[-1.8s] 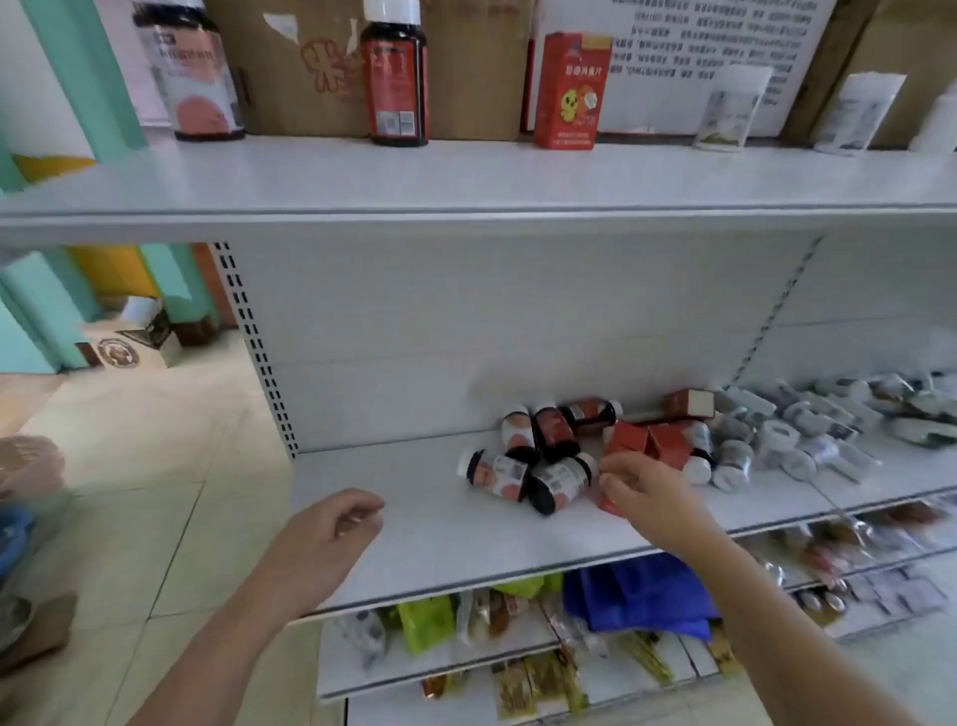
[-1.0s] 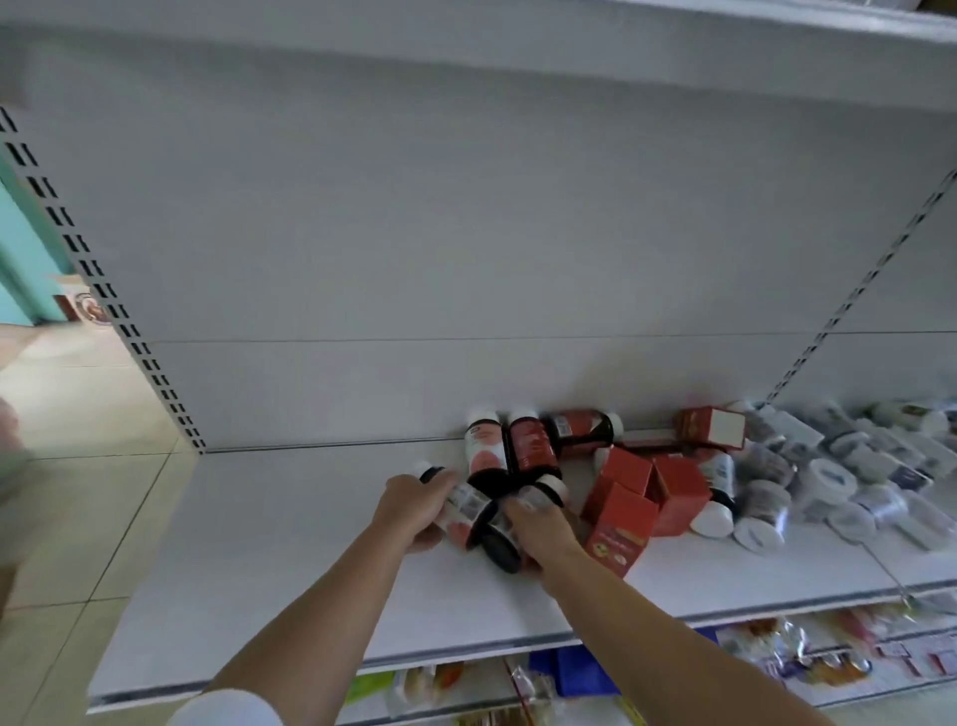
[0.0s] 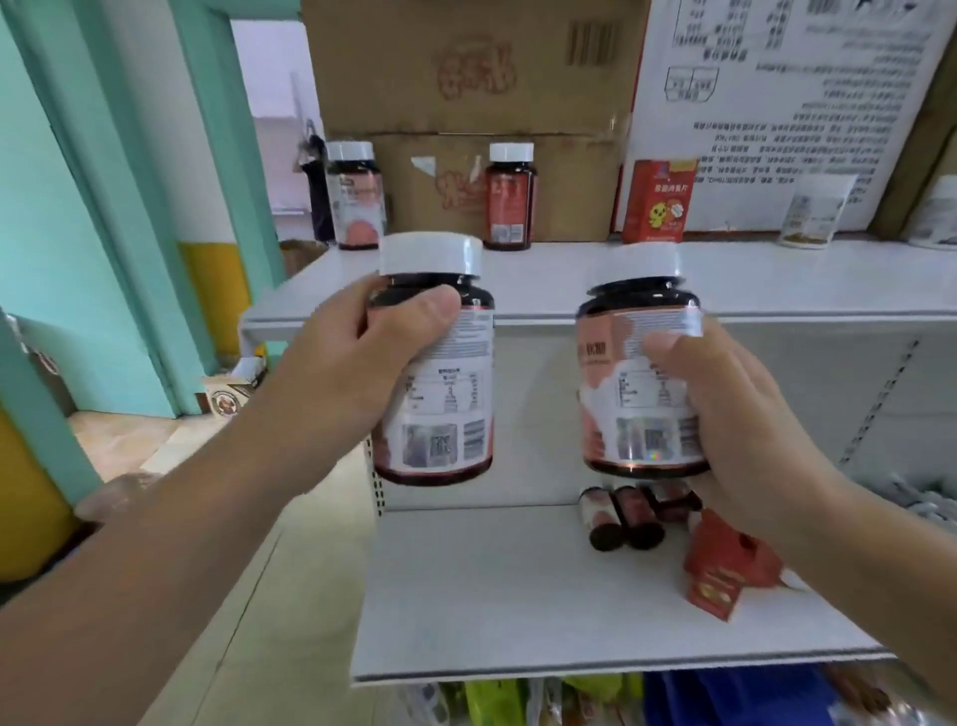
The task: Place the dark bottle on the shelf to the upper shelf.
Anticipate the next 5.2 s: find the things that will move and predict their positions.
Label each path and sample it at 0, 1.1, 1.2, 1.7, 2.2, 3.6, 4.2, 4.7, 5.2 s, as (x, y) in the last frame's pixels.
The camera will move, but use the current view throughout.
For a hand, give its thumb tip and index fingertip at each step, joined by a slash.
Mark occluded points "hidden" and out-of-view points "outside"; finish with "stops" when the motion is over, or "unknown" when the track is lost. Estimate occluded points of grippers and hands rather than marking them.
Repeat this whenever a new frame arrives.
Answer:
dark bottle with pink and white label: (434, 362) (340, 201) (344, 198) (348, 196) (362, 203) stops
dark bottle with pink and white label: (640, 364) (416, 200) (416, 199) (412, 197) (409, 186) stops
dark bottle with pink and white label: (600, 516) (600, 516) (600, 516) (600, 516) (600, 516) (600, 515) (659, 488) (664, 294) (668, 158)
red carton with yellow chick: (715, 587) (715, 587) (715, 587) (715, 587) (715, 587) (722, 567) (827, 502) outside (819, 176)
left hand: (452, 308)/(473, 307) (361, 206)/(351, 184) (366, 202)/(354, 179) (378, 197)/(353, 184) (381, 259)/(380, 243) (615, 498)/(598, 512) (689, 490)/(656, 462) (705, 296)/(692, 283) (708, 155)/(690, 121)
right hand: (653, 349)/(622, 322) (404, 216)/(430, 177) (412, 217)/(430, 181) (410, 227)/(425, 198) (503, 274)/(494, 277) (714, 574)/(729, 541) (806, 462)/(788, 452) outside/(883, 240) (823, 144)/(793, 138)

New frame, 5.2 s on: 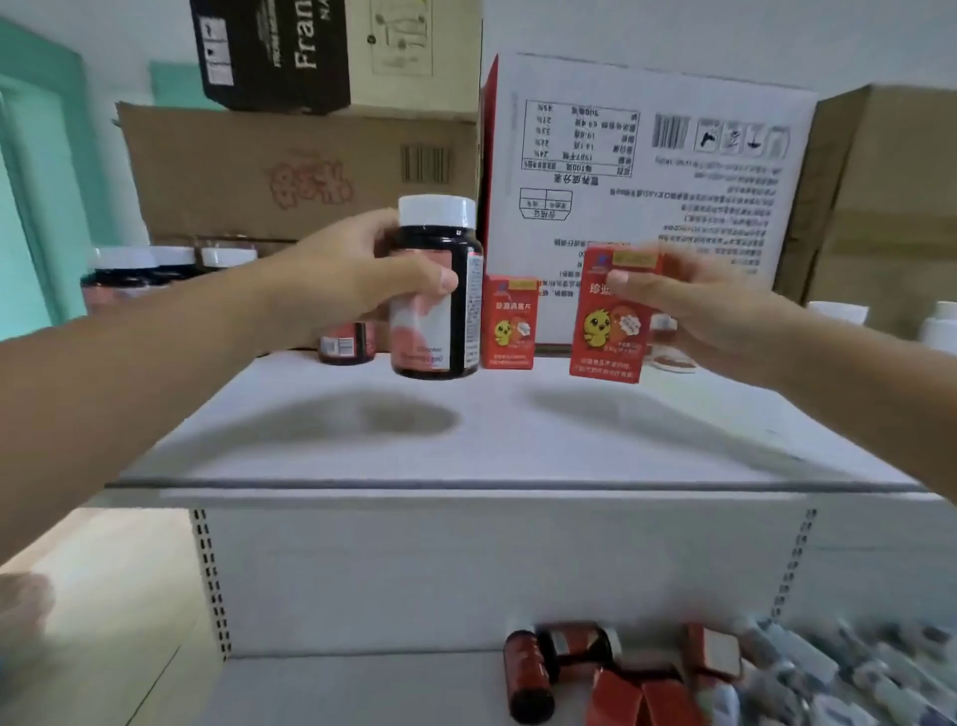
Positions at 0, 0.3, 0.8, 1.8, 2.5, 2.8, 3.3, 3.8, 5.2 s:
dark bottle with pink and white label: (435, 287) (474, 306) (451, 327) (197, 301) (207, 315) (205, 313) (213, 305) stops
red carton with yellow chick: (613, 313) (587, 324) (558, 325) stops
red carton with yellow chick: (613, 701) (613, 701) (613, 701) (613, 701) (613, 701) (613, 701) (613, 701) (613, 701) (655, 716)
left hand: (461, 290)/(461, 249) (483, 302)/(489, 272) (465, 329)/(465, 291) (231, 294)/(221, 232) (224, 307)/(217, 242) (219, 314)/(202, 233) (180, 419)/(213, 392) outside/(440, 686) (545, 681)/(556, 686)
right hand: (608, 280)/(599, 267) (579, 306)/(579, 286) (559, 347)/(561, 307) (258, 411)/(278, 372) (247, 408)/(264, 380) (242, 409)/(262, 382) (388, 456)/(388, 424) outside/(686, 717) (667, 648)/(606, 656)

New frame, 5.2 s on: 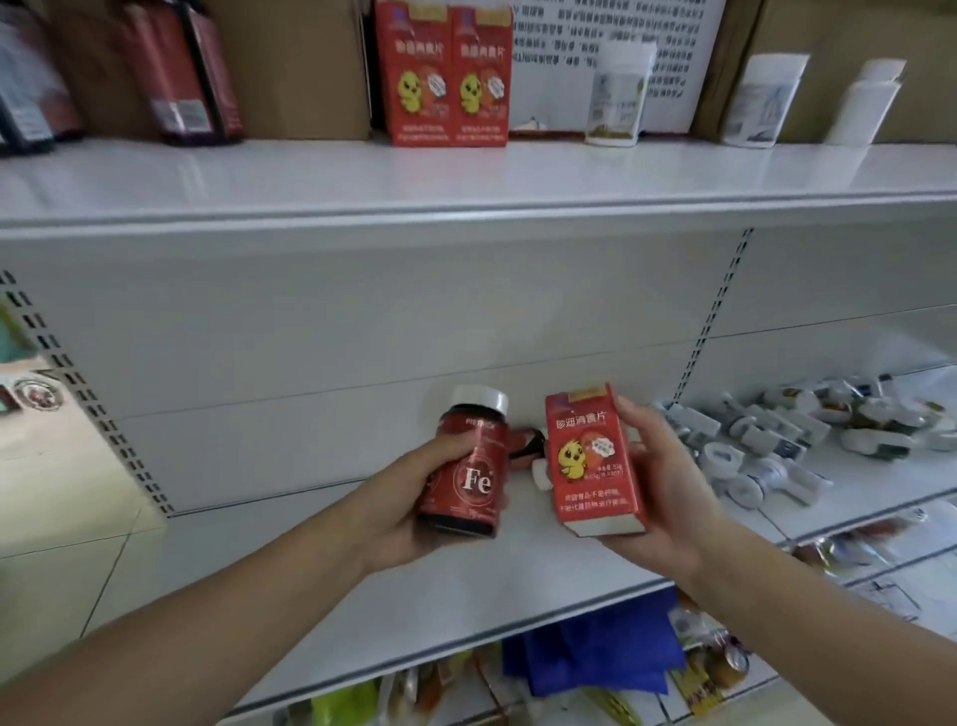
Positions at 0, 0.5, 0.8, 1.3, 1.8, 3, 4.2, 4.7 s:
dark bottle with red Fe label: (467, 461) hidden (148, 22) outside (351, 62) (256, 56) stops
red carton with yellow chick: (594, 461) (555, 309) (533, 220) (497, 76) (500, 81) (496, 70) stops

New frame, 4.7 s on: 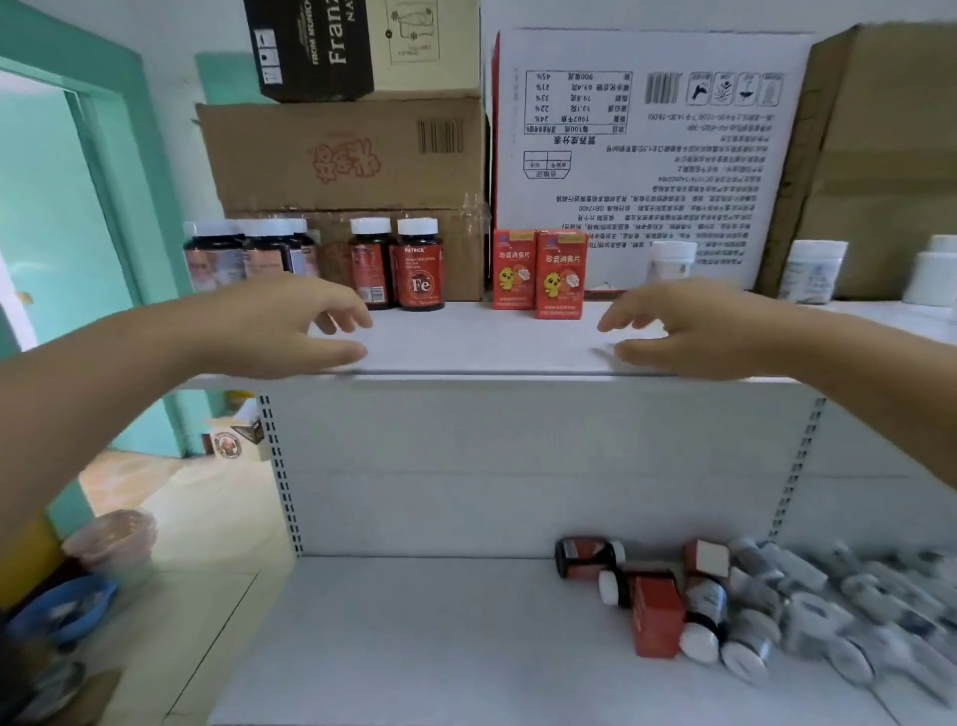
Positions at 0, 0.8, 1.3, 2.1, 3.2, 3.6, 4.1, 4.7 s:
dark bottle with red Fe label: (589, 557) (589, 557) (591, 558) (553, 541) (446, 266) (432, 278) (424, 274) (411, 271)
red carton with yellow chick: (656, 615) (656, 615) (650, 609) (683, 552) (585, 283) (529, 296) (521, 287) (517, 284)
left hand: (367, 347)/(377, 328) (504, 583)/(510, 555) (584, 574)/(580, 541) (563, 557)/(565, 548) (469, 241)/(472, 228) (468, 267)/(455, 232) (439, 261)/(434, 230) (428, 259)/(416, 225)
right hand: (608, 347)/(592, 329) (767, 647)/(746, 626) (641, 633)/(671, 593) (691, 522)/(669, 529) (578, 251)/(584, 224) (517, 304)/(520, 245) (499, 288)/(507, 233) (493, 283)/(492, 246)

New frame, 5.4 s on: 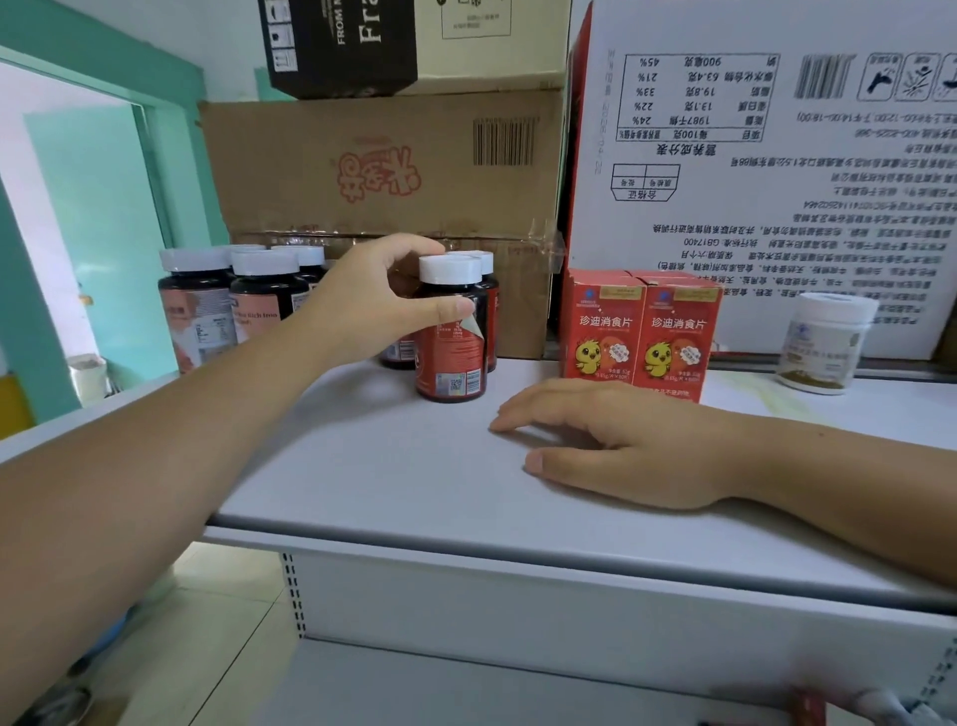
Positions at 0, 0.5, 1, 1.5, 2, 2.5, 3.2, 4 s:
dark bottle with red Fe label: outside outside outside outside outside outside outside (344, 354)
dark bottle with pink and white label: outside outside outside outside outside outside outside (604, 372)
left hand: (468, 303)/(453, 254) (441, 375)/(407, 362) (534, 577)/(504, 473) outside outside/(693, 717) outside outside (370, 269)/(364, 280)
right hand: (522, 454)/(489, 422) (548, 452)/(520, 422) outside/(870, 533) outside outside outside outside (542, 344)/(553, 294)

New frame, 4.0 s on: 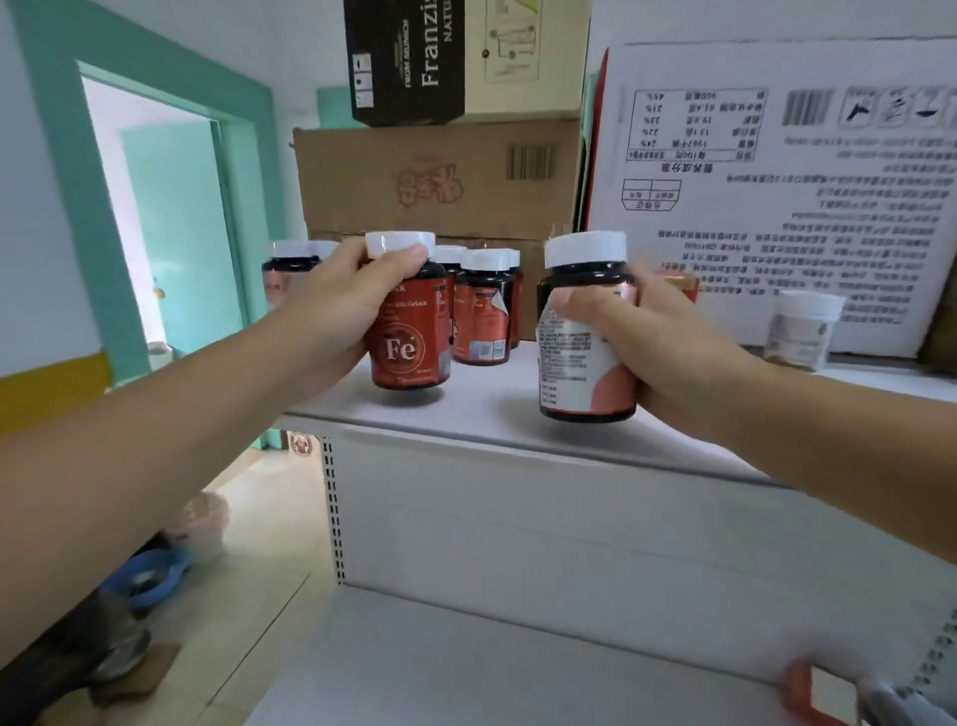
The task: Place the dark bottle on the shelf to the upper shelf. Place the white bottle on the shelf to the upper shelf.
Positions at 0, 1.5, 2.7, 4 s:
dark bottle with red Fe label: (405, 311) (421, 293) stops
dark bottle with pink and white label: (586, 326) (488, 318) (319, 309) hidden
left hand: (427, 252)/(421, 262) (399, 341)/(408, 319) (215, 370)/(270, 362) (642, 622)/(607, 523)
right hand: (540, 300)/(553, 272) (477, 325)/(484, 268) (301, 319)/(335, 267) outside

